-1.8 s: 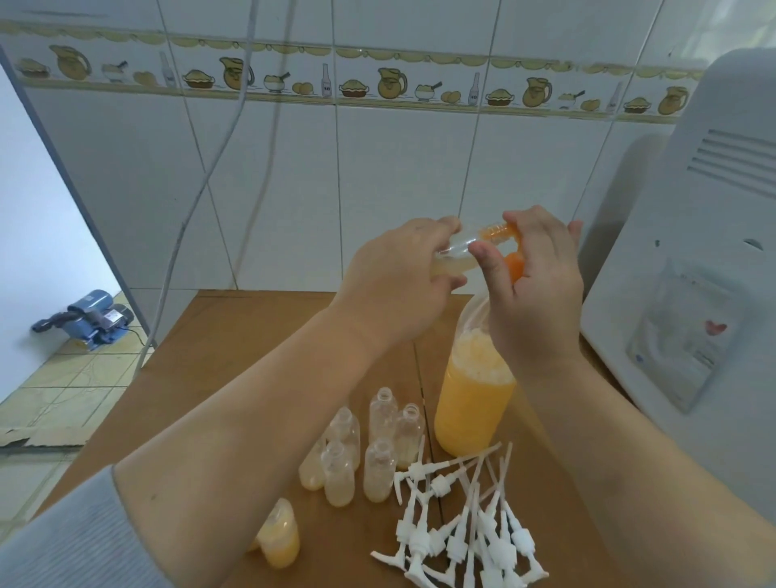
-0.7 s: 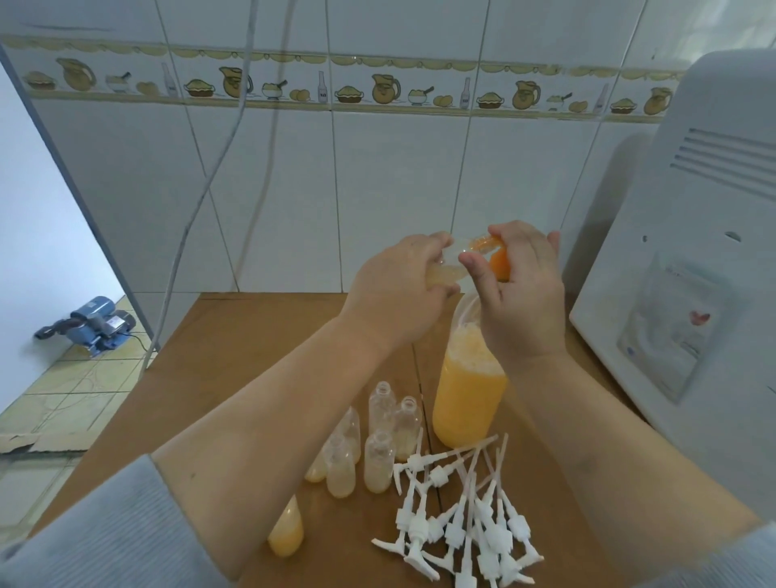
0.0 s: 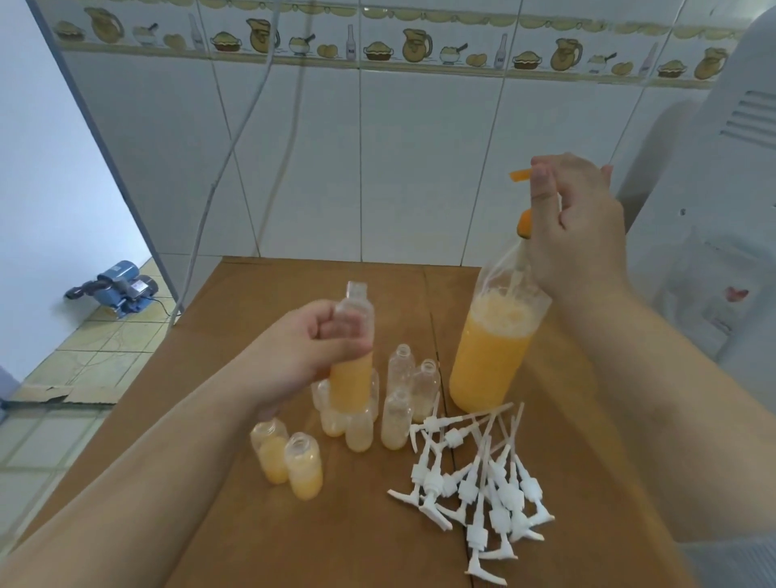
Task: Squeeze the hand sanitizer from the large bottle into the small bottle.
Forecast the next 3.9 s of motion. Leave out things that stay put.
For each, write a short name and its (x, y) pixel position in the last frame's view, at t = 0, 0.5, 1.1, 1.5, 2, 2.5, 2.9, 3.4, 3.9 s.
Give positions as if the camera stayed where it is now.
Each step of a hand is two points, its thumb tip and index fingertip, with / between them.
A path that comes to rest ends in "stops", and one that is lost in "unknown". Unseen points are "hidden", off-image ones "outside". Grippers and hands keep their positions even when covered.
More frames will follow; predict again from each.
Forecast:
small clear plastic bottle: (352, 349) (360, 443) (356, 460) stops
small clear plastic bottle: (321, 392) (321, 392) (321, 392) (327, 368) (372, 212) (492, 206) (489, 214) (487, 213) (485, 208)
left hand: (390, 357)/(376, 321) (381, 458)/(376, 423) (290, 359)/(305, 317) (318, 384)/(335, 354) (365, 211)/(367, 208) (510, 212)/(493, 199) (513, 222)/(495, 217) (509, 221)/(494, 221) (507, 218)/(492, 218)
right hand: (548, 163)/(525, 172) (550, 168)/(531, 168) (545, 169)/(529, 168) (549, 169)/(533, 165) (539, 178)/(534, 159) (541, 181)/(533, 160) (541, 194)/(527, 182) (542, 196)/(527, 185) (541, 189)/(525, 181)

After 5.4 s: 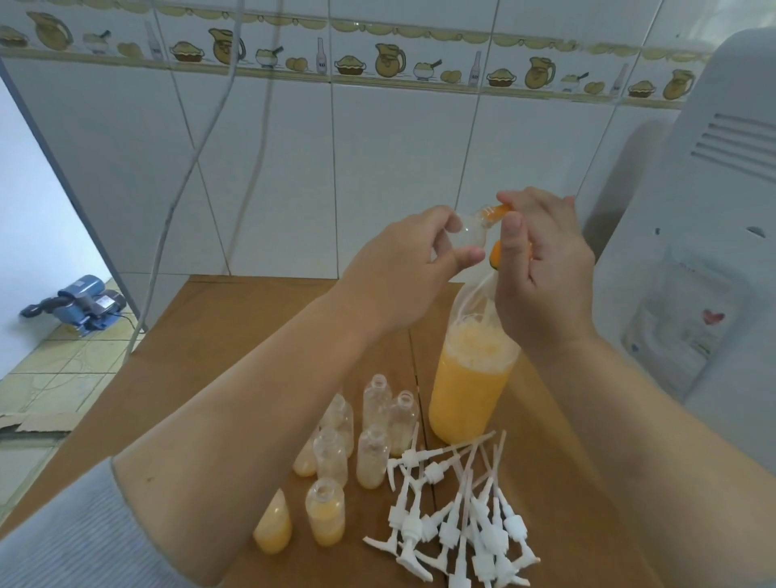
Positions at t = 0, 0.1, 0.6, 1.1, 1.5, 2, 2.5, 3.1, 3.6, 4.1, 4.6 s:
small clear plastic bottle: (458, 240) (462, 245) (471, 249) (463, 248) (472, 250) (469, 249) (470, 245) (475, 237) (475, 242) (481, 247) (480, 252)
left hand: (482, 242)/(462, 228) (486, 248)/(467, 233) (493, 256)/(472, 239) (486, 258)/(465, 238) (491, 256)/(467, 236) (486, 256)/(464, 236) (488, 248)/(468, 227) (491, 241)/(467, 221) (493, 246)/(468, 225) stops
right hand: (519, 212)/(501, 197) (519, 216)/(504, 205) (536, 230)/(514, 213) (525, 224)/(503, 212) (535, 227)/(513, 211) (531, 220)/(508, 213) (546, 215)/(513, 203) (544, 207)/(511, 204) (538, 215)/(511, 209) (540, 229)/(517, 215) (537, 225)/(514, 217)

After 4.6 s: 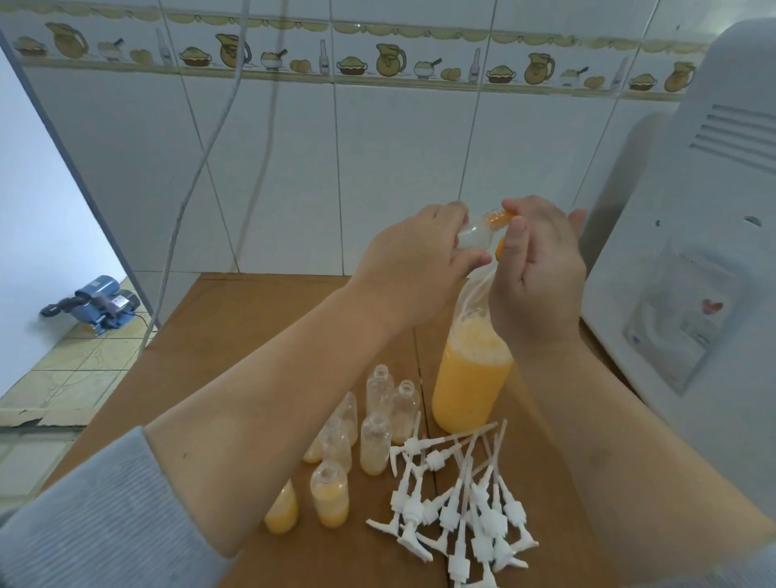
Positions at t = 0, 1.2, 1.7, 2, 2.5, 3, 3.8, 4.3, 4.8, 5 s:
small clear plastic bottle: (469, 240) (271, 410) (270, 413) (269, 416) (267, 422) hidden hidden hidden hidden hidden
small clear plastic bottle: (313, 450) (313, 450) (313, 450) (290, 423) (304, 287) (457, 218) (465, 221) (460, 227) (464, 229) (455, 236)
left hand: (488, 241)/(467, 221) (282, 408)/(286, 373) (307, 433)/(307, 405) (310, 418)/(310, 382) (350, 256)/(349, 249) (472, 229)/(464, 190) (477, 237)/(472, 205) (474, 245)/(468, 212) (476, 246)/(470, 212) (468, 250)/(462, 219)
right hand: (528, 215)/(507, 209) (486, 223)/(504, 178) (493, 212)/(508, 176) (501, 204)/(518, 166) (503, 221)/(517, 178) (512, 210)/(511, 185) (528, 195)/(507, 191) (519, 203)/(503, 198) (518, 208)/(508, 196) (507, 208)/(497, 199)

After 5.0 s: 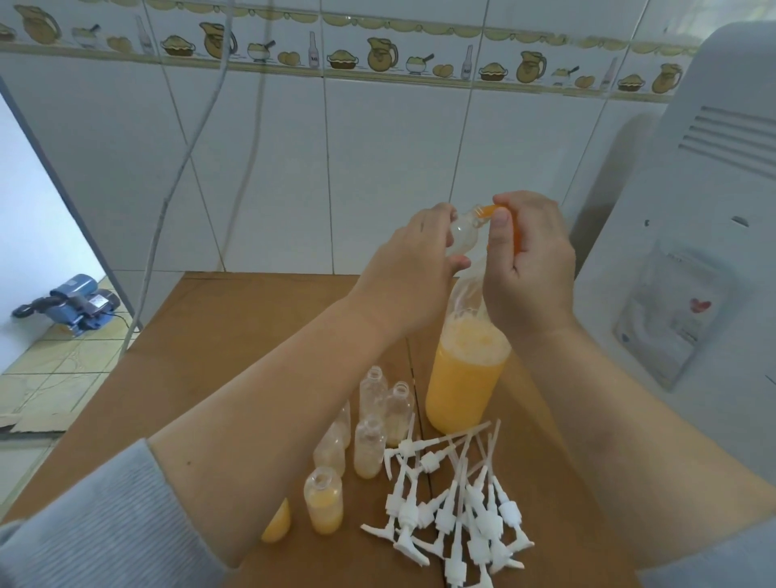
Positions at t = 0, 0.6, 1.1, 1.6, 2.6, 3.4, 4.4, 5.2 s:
small clear plastic bottle: (458, 236) (465, 226) (466, 222) (470, 222) (468, 226) (466, 228) (282, 355) (280, 461)
left hand: (466, 250)/(460, 219) (472, 239)/(466, 203) (471, 234)/(465, 198) (474, 235)/(469, 197) (469, 240)/(465, 190) (466, 239)/(463, 194) (320, 342)/(301, 311) (293, 458)/(294, 420)
right hand: (507, 207)/(494, 199) (520, 196)/(505, 191) (515, 191)/(504, 187) (526, 197)/(509, 189) (518, 206)/(499, 195) (518, 203)/(493, 201) (523, 193)/(501, 194) (526, 195)/(505, 185)

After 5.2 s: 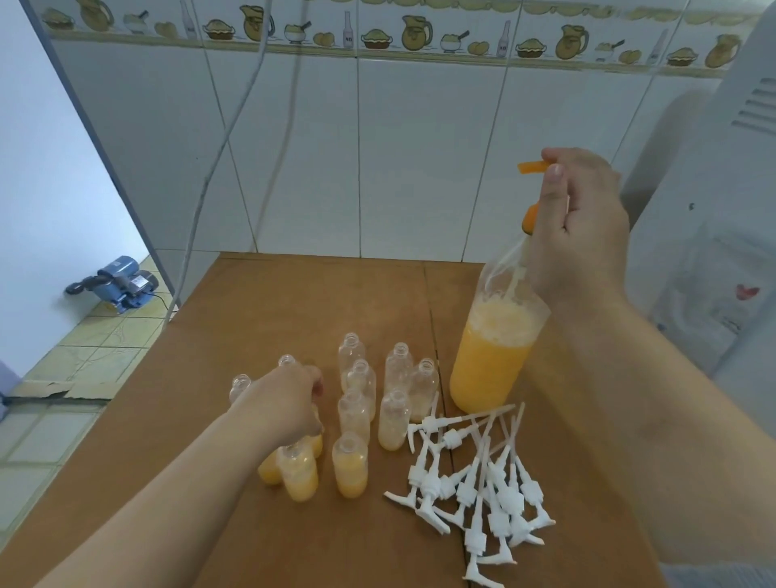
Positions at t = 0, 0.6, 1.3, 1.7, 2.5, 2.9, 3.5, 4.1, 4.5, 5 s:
small clear plastic bottle: (354, 415) (355, 417) (363, 266) (475, 229) (474, 231) (475, 228) (469, 244) stops
left hand: (321, 424)/(323, 390) (381, 408)/(349, 402) (393, 240)/(384, 233) (502, 216)/(490, 198) (504, 225)/(507, 205) (507, 215)/(509, 204) (510, 224)/(510, 220) (514, 221)/(511, 215) (510, 221)/(507, 220) (509, 222)/(499, 222)
right hand: (564, 167)/(541, 159) (564, 168)/(545, 156) (572, 177)/(561, 153) (562, 180)/(555, 155) (565, 190)/(548, 173) (568, 177)/(549, 164) (565, 191)/(543, 177) (568, 184)/(548, 170) (555, 192)/(544, 175) (549, 195)/(543, 174)

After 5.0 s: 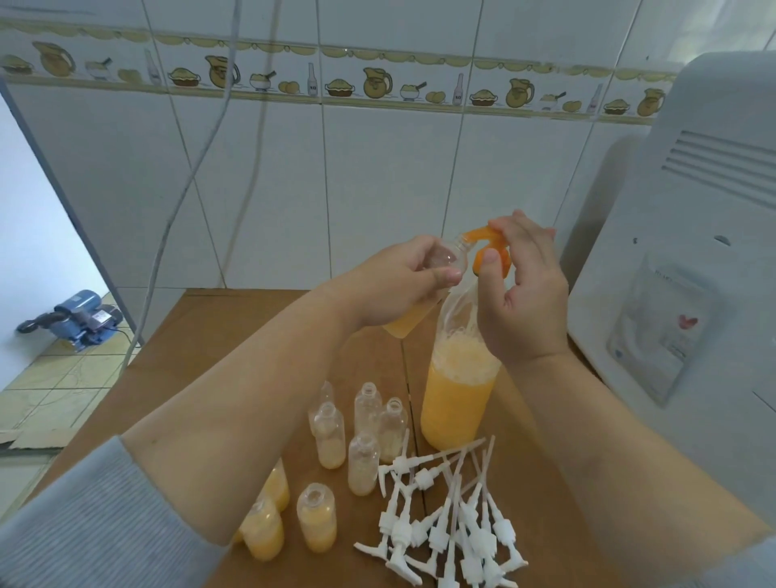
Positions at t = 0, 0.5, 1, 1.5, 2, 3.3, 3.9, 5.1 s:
small clear plastic bottle: (426, 289) (425, 286) (427, 288) (427, 289) (427, 294) (290, 452) (290, 466) (290, 466)
small clear plastic bottle: (363, 464) (363, 464) (363, 464) (363, 464) (363, 464) (363, 464) (360, 461) (426, 276)
left hand: (462, 268)/(454, 266) (463, 268)/(461, 262) (463, 268)/(461, 261) (462, 269)/(461, 263) (466, 268)/(457, 261) (305, 442)/(297, 417) (371, 451)/(366, 395) (440, 276)/(431, 246)
right hand: (496, 245)/(492, 222) (498, 246)/(496, 221) (513, 241)/(500, 223) (509, 246)/(500, 227) (513, 243)/(501, 224) (489, 239)/(500, 202) (493, 238)/(498, 204) (494, 220)/(488, 207)

